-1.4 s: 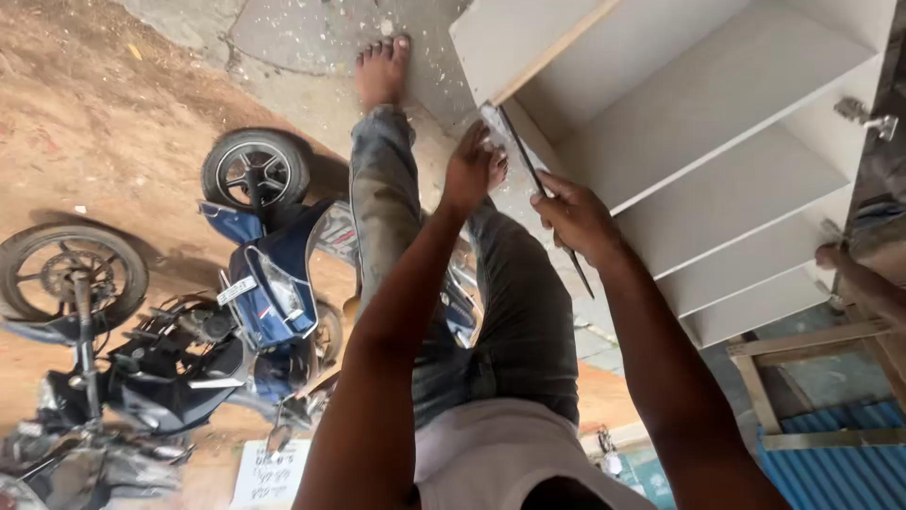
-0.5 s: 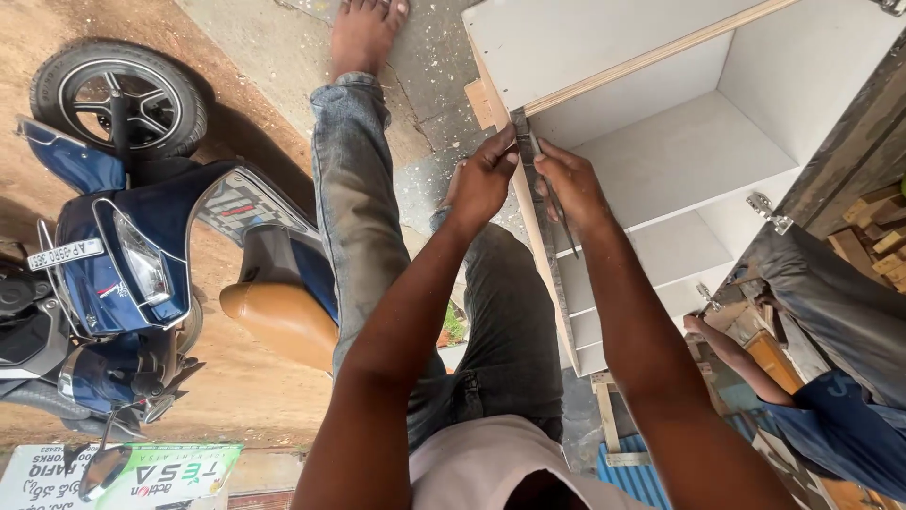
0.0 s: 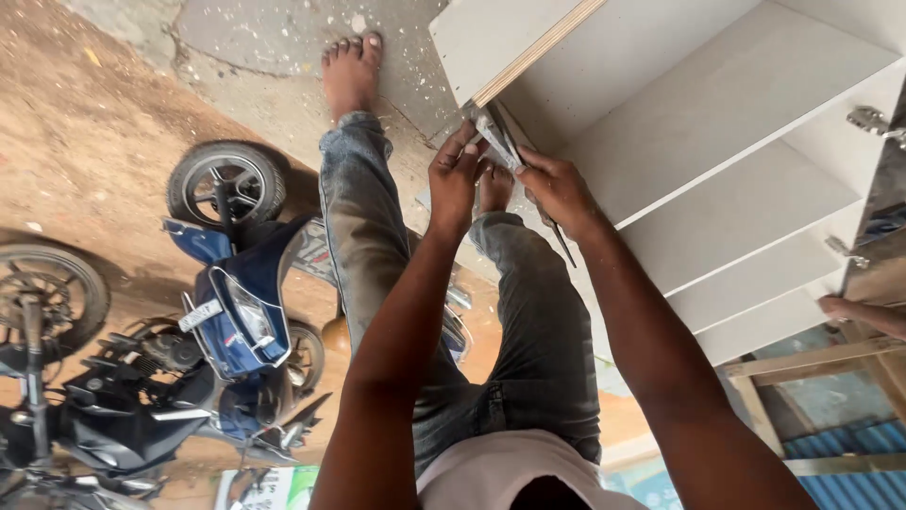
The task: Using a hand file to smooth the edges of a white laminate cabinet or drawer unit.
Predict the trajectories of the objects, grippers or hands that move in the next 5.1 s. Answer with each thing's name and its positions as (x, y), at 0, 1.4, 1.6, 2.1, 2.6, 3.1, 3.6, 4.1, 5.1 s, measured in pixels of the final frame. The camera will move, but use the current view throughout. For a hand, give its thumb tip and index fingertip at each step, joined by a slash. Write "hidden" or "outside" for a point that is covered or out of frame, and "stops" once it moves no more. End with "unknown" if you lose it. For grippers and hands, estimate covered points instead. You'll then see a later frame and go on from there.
flat metal hand file: (534, 186) (557, 214) (557, 175) (560, 204) (568, 230) (580, 213) (587, 213) (594, 227) (602, 256)
left hand: (473, 140)/(475, 115) (493, 158)/(509, 167) (491, 153)/(504, 161) (504, 159)/(513, 173) (503, 166)/(511, 179) (512, 165)/(530, 187) (511, 170)/(526, 184) (528, 178)/(539, 194) (533, 177)/(547, 192)
right hand: (522, 169)/(513, 143) (574, 265)/(565, 234) (564, 210)/(563, 190) (571, 241)/(564, 217) (587, 271)/(578, 243) (590, 253)/(583, 228) (596, 246)/(591, 222) (602, 259)/(596, 241) (615, 288)/(608, 265)

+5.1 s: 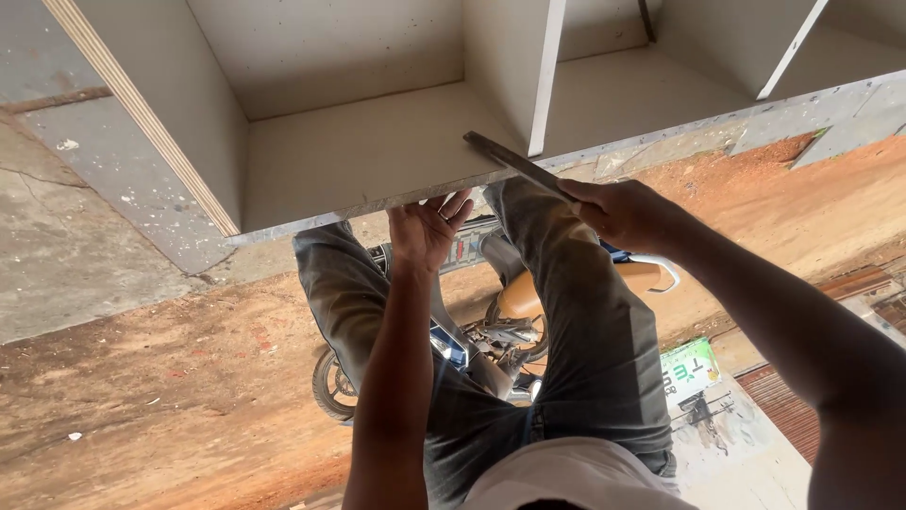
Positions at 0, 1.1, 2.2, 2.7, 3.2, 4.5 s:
flat metal hand file: (538, 176) (348, 206) (509, 211) (658, 300) (715, 265) (411, 171)
left hand: (389, 176)/(432, 158) (344, 207)/(375, 188) (406, 209)/(395, 193) (487, 164)/(493, 147) (450, 182)/(446, 161) (505, 196)/(489, 184)
right hand: (580, 202)/(561, 174) (389, 244)/(379, 211) (542, 284)/(542, 230) (661, 357)/(675, 319) (721, 322)/(723, 291) (459, 206)/(443, 176)

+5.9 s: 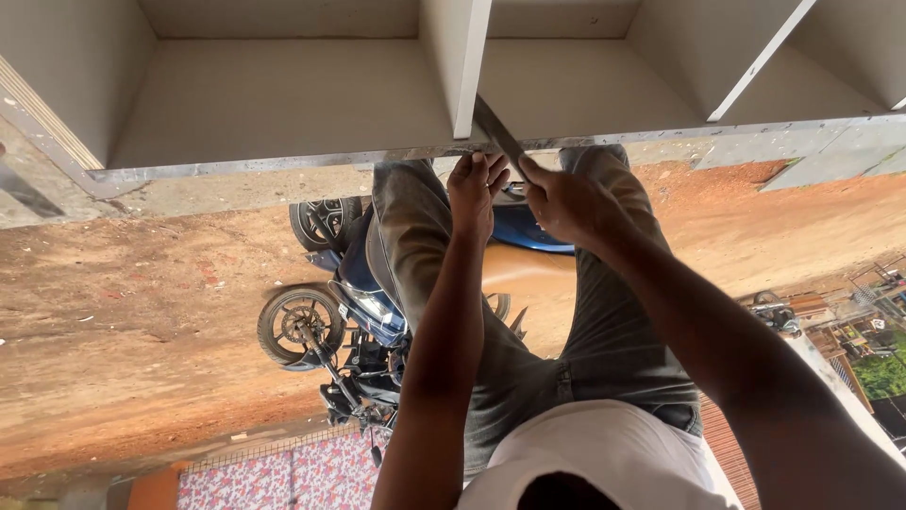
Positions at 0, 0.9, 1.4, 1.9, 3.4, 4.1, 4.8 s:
flat metal hand file: (512, 152) (575, 133) (618, 185) (636, 165) (688, 123) (713, 133) (710, 136)
left hand: (479, 151)/(493, 150) (508, 151)/(523, 146) (543, 153)/(549, 153) (563, 148)/(568, 142) (590, 145)/(592, 139) (577, 145)/(575, 134) (608, 162)/(594, 133)
right hand: (530, 187)/(529, 155) (601, 192)/(590, 167) (659, 227)/(642, 193) (677, 207)/(657, 183) (719, 170)/(701, 148) (750, 165)/(734, 138) (756, 169)/(730, 137)

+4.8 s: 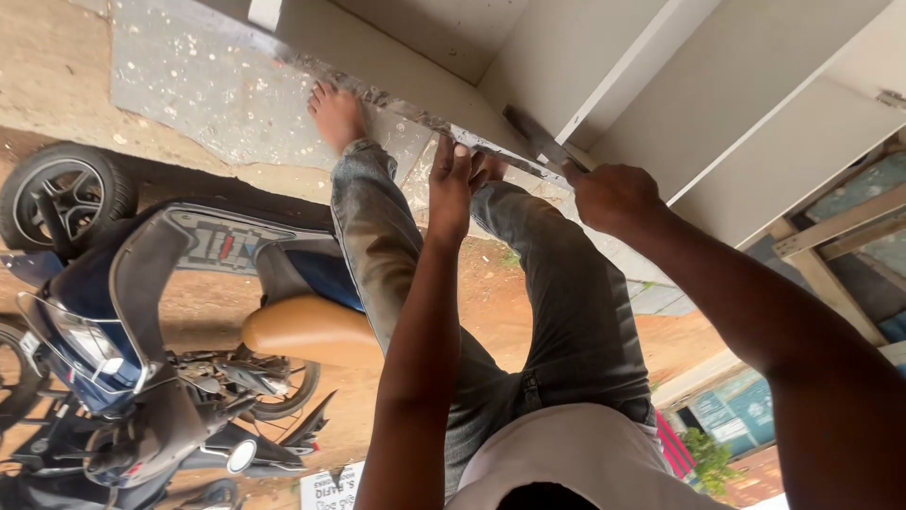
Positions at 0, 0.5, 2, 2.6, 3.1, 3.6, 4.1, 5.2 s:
flat metal hand file: (555, 153) (545, 161) (368, 1) outside (329, 28) (342, 3) (322, 22) (319, 53)
left hand: (461, 146)/(450, 124) (466, 157)/(451, 132) (431, 113)/(420, 94) (426, 108)/(413, 85) (423, 104)/(423, 89) (418, 106)/(417, 89) (408, 109)/(409, 93) (413, 104)/(417, 90)
right hand: (590, 193)/(570, 161) (571, 192)/(561, 165) (360, 55)/outside (359, 23)/(404, 6) (298, 32)/(320, 33) (328, 11)/(335, 22) (302, 21)/(315, 33) (285, 49)/(302, 41)

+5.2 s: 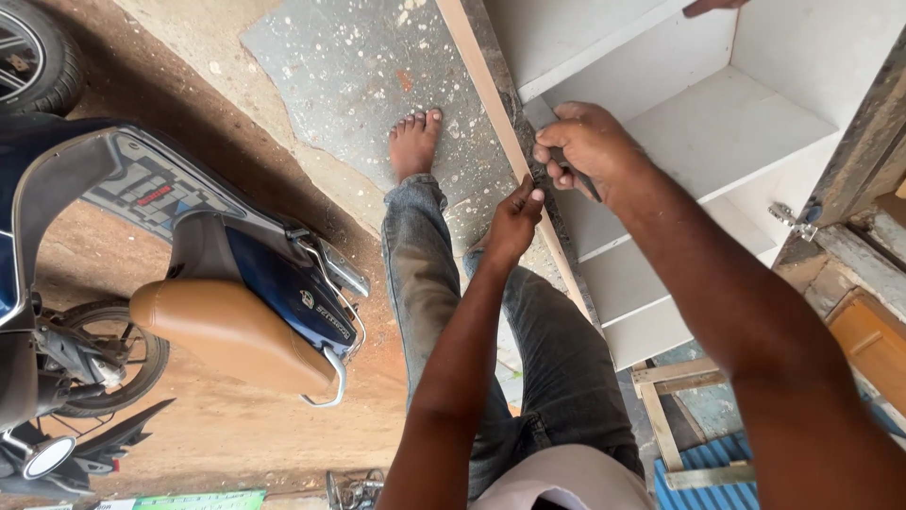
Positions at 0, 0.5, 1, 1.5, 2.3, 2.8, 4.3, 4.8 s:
flat metal hand file: (561, 147) (690, 249) (663, 87) (612, 75) (581, 89) (569, 104) (603, 142) (600, 125)
left hand: (541, 191)/(532, 177) (541, 190)/(532, 175) (543, 189)/(535, 175) (543, 185)/(533, 177) (541, 177)/(536, 172) (547, 181)/(545, 183) (546, 183)/(545, 197) (549, 182)/(549, 191)
right hand: (544, 135)/(542, 130) (702, 321)/(700, 255) (673, 117)/(675, 72) (616, 95)/(611, 61) (569, 101)/(559, 67) (543, 108)/(536, 77) (584, 157)/(582, 119) (582, 141)/(574, 107)

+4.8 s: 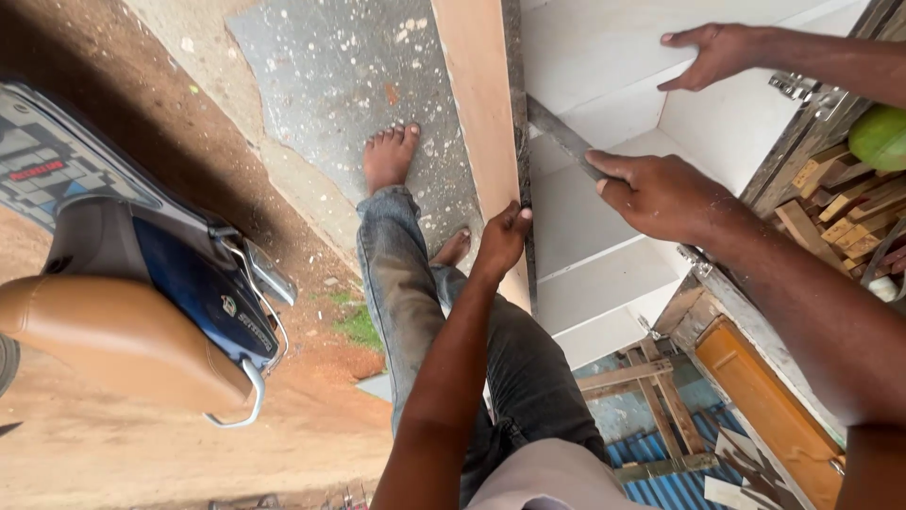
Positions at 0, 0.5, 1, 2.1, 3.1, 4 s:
flat metal hand file: (604, 173) (615, 147) (643, 103) (644, 146) (572, 393) (544, 393)
left hand: (528, 211)/(523, 218) (531, 212)/(523, 216) (526, 208)/(516, 202) (526, 215)/(507, 193) (557, 287)/(566, 275) (530, 287)/(535, 285)
right hand: (591, 185)/(580, 153) (621, 170)/(617, 142) (644, 121)/(644, 102) (634, 168)/(647, 121) (569, 431)/(570, 421) (541, 437)/(534, 425)

